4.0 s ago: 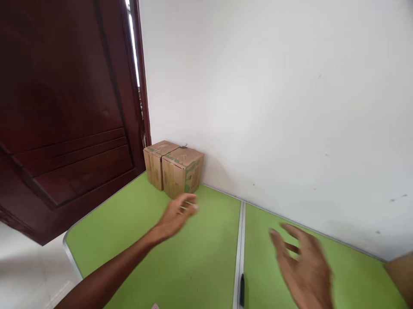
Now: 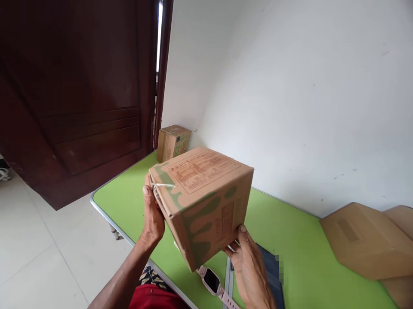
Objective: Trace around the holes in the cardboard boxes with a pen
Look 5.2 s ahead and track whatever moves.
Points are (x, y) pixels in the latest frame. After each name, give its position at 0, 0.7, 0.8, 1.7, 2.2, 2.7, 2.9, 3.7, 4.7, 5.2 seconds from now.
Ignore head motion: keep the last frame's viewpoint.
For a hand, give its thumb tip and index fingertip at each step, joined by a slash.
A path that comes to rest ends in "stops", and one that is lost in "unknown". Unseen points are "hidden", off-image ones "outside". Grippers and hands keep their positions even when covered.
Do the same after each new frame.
green-printed cardboard box with hole in end face: (201, 204) (194, 201) (191, 202) (224, 232) (233, 235) (255, 260) (256, 265) (247, 269) (257, 230) (239, 212)
right hand: (239, 225)/(224, 218) (263, 222)/(250, 195) (258, 220)/(253, 194) (244, 227)/(265, 204) (255, 235)/(281, 222) (286, 232)/(305, 219) (276, 227)/(277, 224) (272, 240)/(275, 234) (318, 219)/(311, 211) unknown

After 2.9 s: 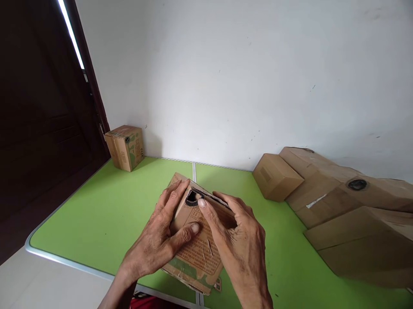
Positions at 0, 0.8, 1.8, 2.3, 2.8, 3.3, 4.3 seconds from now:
green-printed cardboard box with hole in end face: (196, 239) (192, 245) (198, 205) (184, 195) (188, 204) (196, 219) (197, 220)
black and clear pen: hidden hidden hidden hidden hidden (259, 223) (275, 219)
left hand: (197, 226)/(188, 182) (187, 206)/(185, 181) (196, 180)/(192, 173) (179, 174)/(179, 167) (182, 183)/(181, 167) (198, 200)/(193, 171) (199, 202)/(192, 173)
right hand: (202, 199)/(209, 194) (200, 212)/(209, 203) (230, 179)/(232, 173) unknown

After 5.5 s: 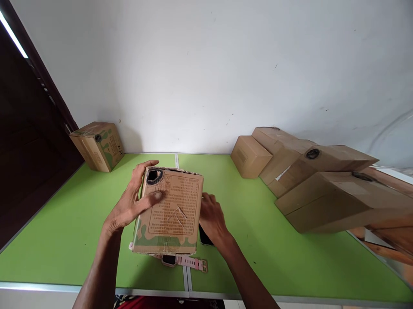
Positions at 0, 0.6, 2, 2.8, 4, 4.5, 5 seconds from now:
green-printed cardboard box with hole in end face: (168, 211) (167, 213) (141, 229) (167, 220) (171, 212) (172, 184) (217, 193)
black smartphone: (205, 236) (207, 222) hidden (222, 227) (210, 231) (249, 256) (249, 256)
left hand: (162, 192)/(157, 166) (161, 192)/(157, 166) (158, 202)/(164, 170) (163, 200)/(160, 169) (162, 188)/(157, 165) (158, 155)/(156, 156) (222, 173)/(210, 147)
right hand: (196, 210)/(199, 201) (200, 227)/(212, 221) (195, 198)/(150, 217) (257, 211)/(206, 213) (212, 224)/(213, 224) (147, 219)/(196, 190) (256, 193)/(227, 182)

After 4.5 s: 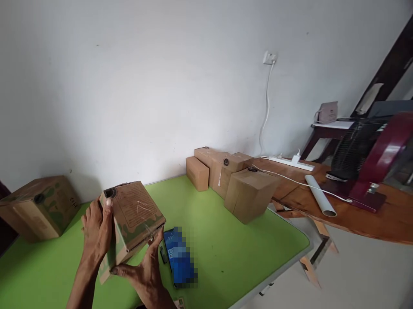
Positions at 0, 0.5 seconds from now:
green-printed cardboard box with hole in end face: (131, 223) (169, 216)
left hand: (108, 199)/(111, 199) (164, 199)/(156, 179)
right hand: (109, 277)/(159, 220) (195, 205)/(179, 203)

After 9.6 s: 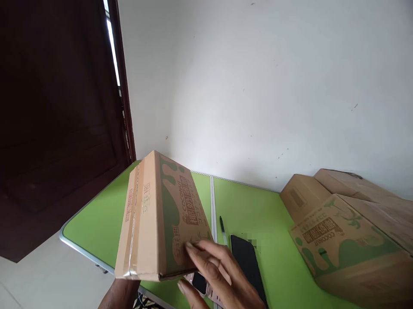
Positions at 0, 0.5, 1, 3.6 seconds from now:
green-printed cardboard box with hole in logo face: hidden (177, 226) (218, 223) (226, 270)

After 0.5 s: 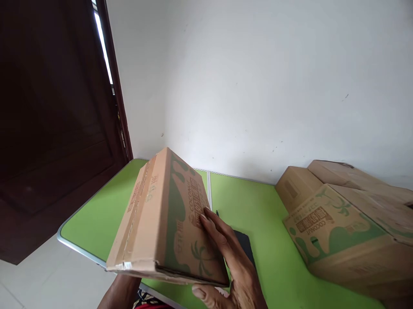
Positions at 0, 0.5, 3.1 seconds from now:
green-printed cardboard box with hole in logo face: (169, 221) (212, 217) (219, 261)
right hand: (199, 287)/(204, 218) (264, 235)/(232, 215) (269, 217)/(240, 219)

